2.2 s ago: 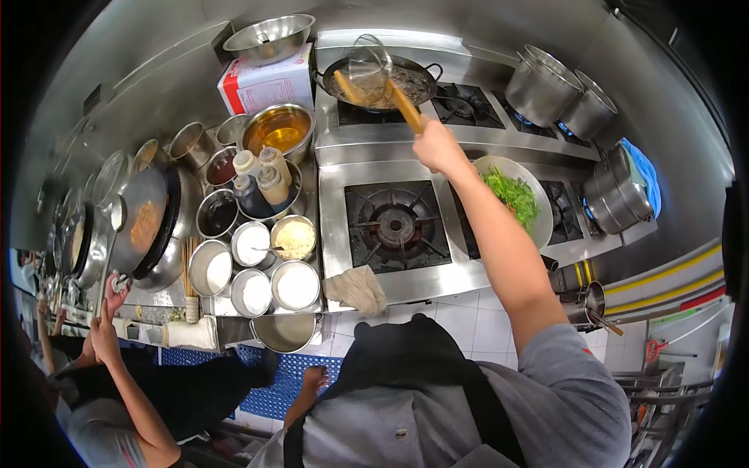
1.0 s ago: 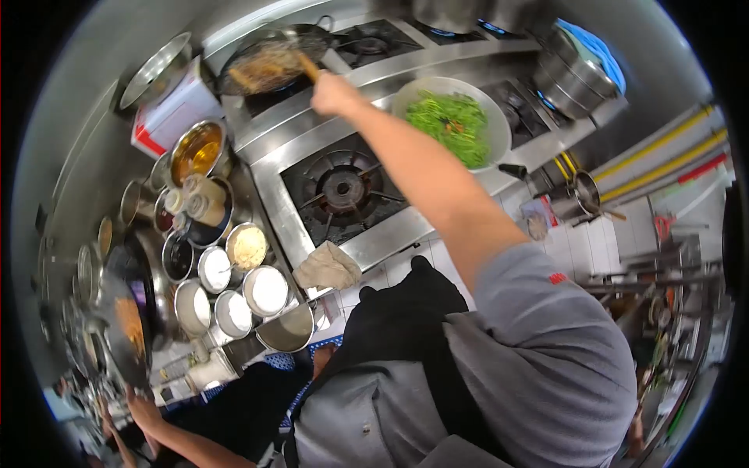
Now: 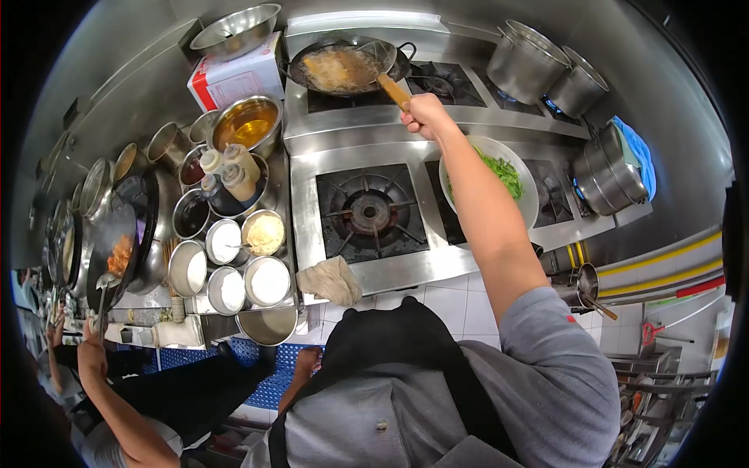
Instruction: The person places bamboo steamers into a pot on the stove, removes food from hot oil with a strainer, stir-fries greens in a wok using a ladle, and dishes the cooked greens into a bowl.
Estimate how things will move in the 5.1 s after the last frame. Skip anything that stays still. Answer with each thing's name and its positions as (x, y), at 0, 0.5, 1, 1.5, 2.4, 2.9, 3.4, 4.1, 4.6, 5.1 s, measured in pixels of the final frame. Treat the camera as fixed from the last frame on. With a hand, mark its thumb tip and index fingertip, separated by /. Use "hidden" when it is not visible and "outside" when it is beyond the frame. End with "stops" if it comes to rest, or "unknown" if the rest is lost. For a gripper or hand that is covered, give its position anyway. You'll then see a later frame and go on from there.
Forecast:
wire strainer with wooden handle: (377, 68) (369, 69) (376, 46) (341, 43) (303, 32) (282, 28) stops
silver wok with black handle: (491, 185) (491, 185) (491, 185) (491, 185) (491, 185) (491, 185) (507, 199) (521, 198) stops
long steel ladle with wooden grip: hidden hidden hidden hidden hidden hidden hidden (594, 286) (589, 292) (591, 227)
leafy greens: (496, 177) (496, 177) (496, 177) (496, 177) (496, 177) (496, 177) (533, 200) (522, 198) stops
left hand: (319, 349)/(321, 349) (319, 348)/(322, 349) (265, 351)/(269, 346) (151, 389)/(153, 383) unknown
right hand: (404, 104)/(402, 104) (415, 99)/(410, 100) (418, 104)/(420, 83) (380, 100)/(384, 80) unknown

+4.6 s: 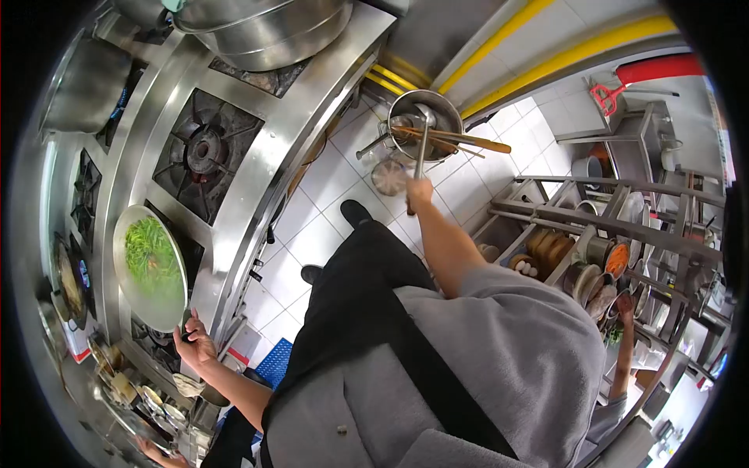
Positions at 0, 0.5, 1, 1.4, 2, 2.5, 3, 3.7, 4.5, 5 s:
silver wok with black handle: (151, 268) (144, 289) (153, 301) (152, 313) (150, 302) (143, 292) (153, 301) (125, 299) (148, 297) (143, 291)
long steel ladle with wooden grip: (421, 150) (215, 193) (179, 341) (145, 312) (165, 317) (171, 300) (169, 320) (154, 316) (156, 296) (160, 308)
leafy greens: (152, 257) (144, 284) (149, 322) (105, 299) (132, 301) (149, 299) (145, 309) (126, 304) (153, 301) (156, 304)
left hand: (173, 322)/(191, 304) (174, 316)/(180, 312) (192, 318)/(193, 320) (200, 328)/(201, 332) (200, 319)/(201, 322) (180, 309)/(182, 309) (194, 315)/(194, 317) (171, 317)/(174, 322) (183, 314)/(187, 319) (181, 306)/(181, 310)
right hand: (409, 174)/(410, 180) (318, 251)/(317, 238) (223, 340)/(194, 325) (199, 306)/(169, 295) (221, 308)/(188, 297) (216, 291)/(188, 280) (214, 311)/(184, 301) (208, 304)/(173, 298) (206, 290)/(181, 278) (202, 301)/(177, 287)

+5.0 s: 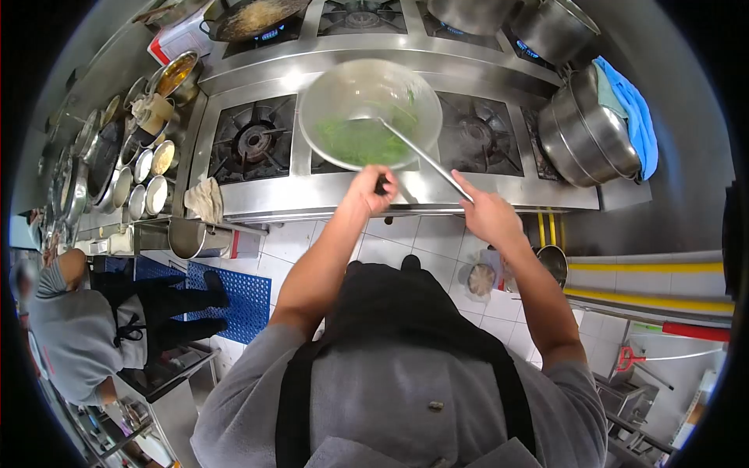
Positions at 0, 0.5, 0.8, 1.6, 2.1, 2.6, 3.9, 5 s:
long steel ladle with wooden grip: (415, 150) (420, 137) (423, 153) (404, 149) (430, 154) (433, 173) (423, 159) (434, 164)
leafy greens: (365, 137) (369, 101) (374, 101) (372, 115) (372, 133) (362, 116) (360, 122) (378, 102)
left hand: (390, 169)/(385, 171) (393, 172)/(389, 174) (395, 183)/(391, 185) (380, 162)/(377, 166) (396, 172)/(391, 175) (387, 160)/(383, 162) (381, 167)/(379, 170) (390, 159)/(386, 161)
right hand: (467, 201)/(459, 169) (481, 198)/(468, 165) (485, 212)/(475, 178) (456, 198)/(446, 168) (446, 183)/(447, 157) (495, 219)/(481, 190) (469, 207)/(460, 176) (495, 211)/(482, 177)

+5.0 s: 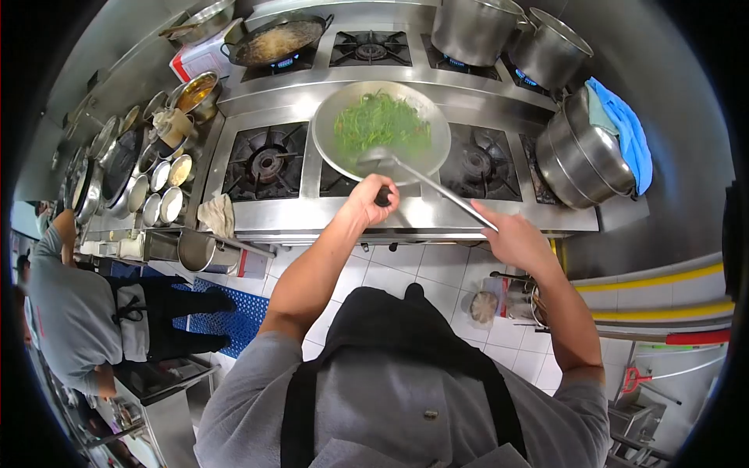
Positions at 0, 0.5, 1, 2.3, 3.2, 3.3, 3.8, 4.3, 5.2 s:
silver wok with black handle: (380, 133) (381, 128) (377, 129) (380, 141) (378, 146) (373, 139) (378, 146) (382, 164) (374, 143)
long steel ladle with wooden grip: (431, 185) (427, 182) (416, 162) (425, 178) (386, 161) (405, 169) (447, 181) (419, 164) (396, 169)
leafy greens: (380, 129) (381, 130) (374, 124) (379, 145) (378, 152) (379, 147) (386, 152) (384, 108) (377, 141)
left hand: (392, 183)/(389, 184) (401, 187)/(396, 188) (398, 196)/(395, 198) (395, 193)/(391, 193) (397, 189)/(393, 192) (392, 183)/(388, 185) (394, 195)/(391, 196) (403, 221)/(399, 225) (379, 184)/(379, 192)
right hand: (487, 228)/(474, 196) (478, 231)/(468, 198) (471, 220)/(460, 187) (435, 233)/(444, 237) (438, 198)/(429, 173) (467, 200)/(447, 174) (506, 224)/(492, 195) (473, 216)/(460, 186) (441, 219)/(437, 190)

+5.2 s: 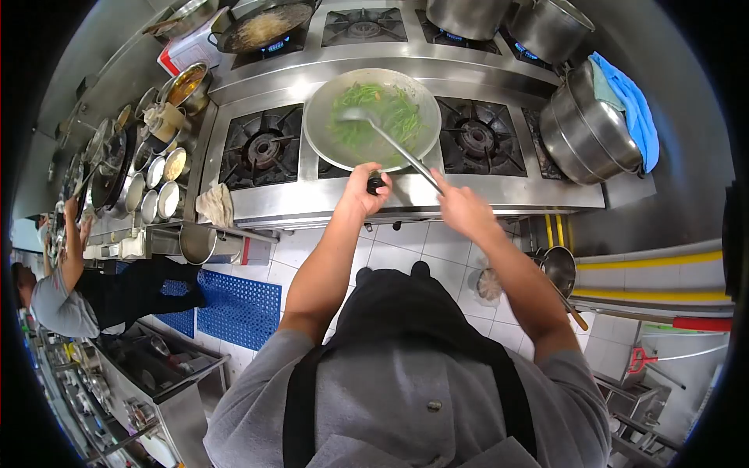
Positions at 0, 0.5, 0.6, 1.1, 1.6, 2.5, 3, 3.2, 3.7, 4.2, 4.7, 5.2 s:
silver wok with black handle: (372, 121) (367, 121) (367, 121) (367, 121) (367, 121) (367, 120) (367, 121) (367, 120) (367, 112) (368, 95) (371, 122) (369, 124)
long steel ladle with wooden grip: (396, 146) (437, 120) (452, 131) (443, 113) (424, 110) (395, 122) (439, 152) (421, 134) (426, 145) (421, 143) (429, 142) (433, 136)
leafy greens: (374, 118) (359, 123) (349, 118) (351, 111) (357, 113) (378, 130) (353, 128) (358, 121) (367, 111) (367, 87) (357, 116) (356, 121)
left hand: (379, 163)/(380, 171) (359, 219)/(366, 225) (355, 216)/(363, 219) (353, 210)/(354, 208) (366, 213)/(365, 211) (375, 163)/(375, 168) (376, 166)/(374, 170) (379, 165)/(377, 167) (387, 153)/(382, 155) (392, 146)/(386, 148) (385, 177)/(380, 176) (357, 163)/(369, 178)
right hand: (446, 196)/(440, 167) (501, 172)/(486, 140) (534, 170)/(509, 138) (515, 159)/(492, 125) (456, 163)/(451, 133) (439, 171)/(434, 143) (512, 185)/(487, 155) (473, 185)/(462, 156) (487, 181)/(470, 152) (479, 188)/(465, 154) (460, 214)/(465, 185) (447, 201)/(455, 193)

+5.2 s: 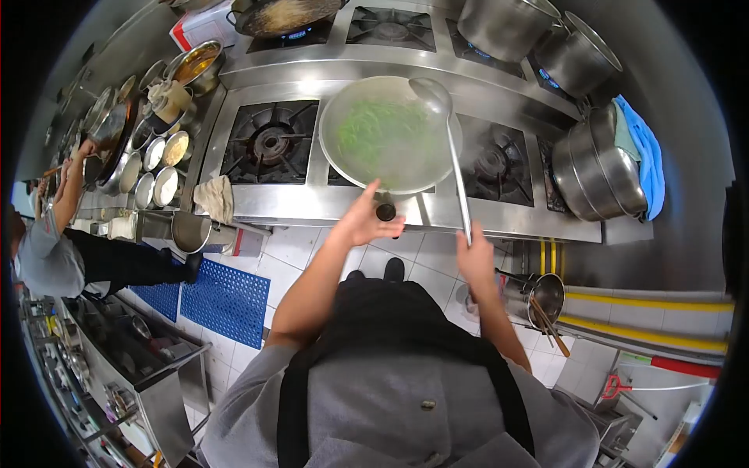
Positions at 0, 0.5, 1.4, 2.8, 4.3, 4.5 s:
silver wok with black handle: (390, 135) (390, 135) (391, 136) (472, 292) (534, 399) (526, 394)
long steel ladle with wooden grip: (455, 161) (425, 144) (427, 151) (489, 363) (496, 446) (495, 439)
beige cloth: (214, 199) (212, 193) (383, 222) (383, 313) (486, 399) (481, 394)
leafy greens: (380, 135) (371, 139) (391, 132) (463, 310) (538, 423) (532, 414)
left hand: (376, 180)/(385, 196) (226, 197)/(214, 189) (367, 197)/(390, 195) (411, 296)/(410, 312) (506, 394)/(500, 400) (501, 390)/(496, 393)
right hand: (460, 229)/(468, 222) (456, 199)/(460, 172) (452, 206)/(459, 184) (436, 410)/(465, 404) (476, 455)/(480, 446) (474, 452)/(475, 444)

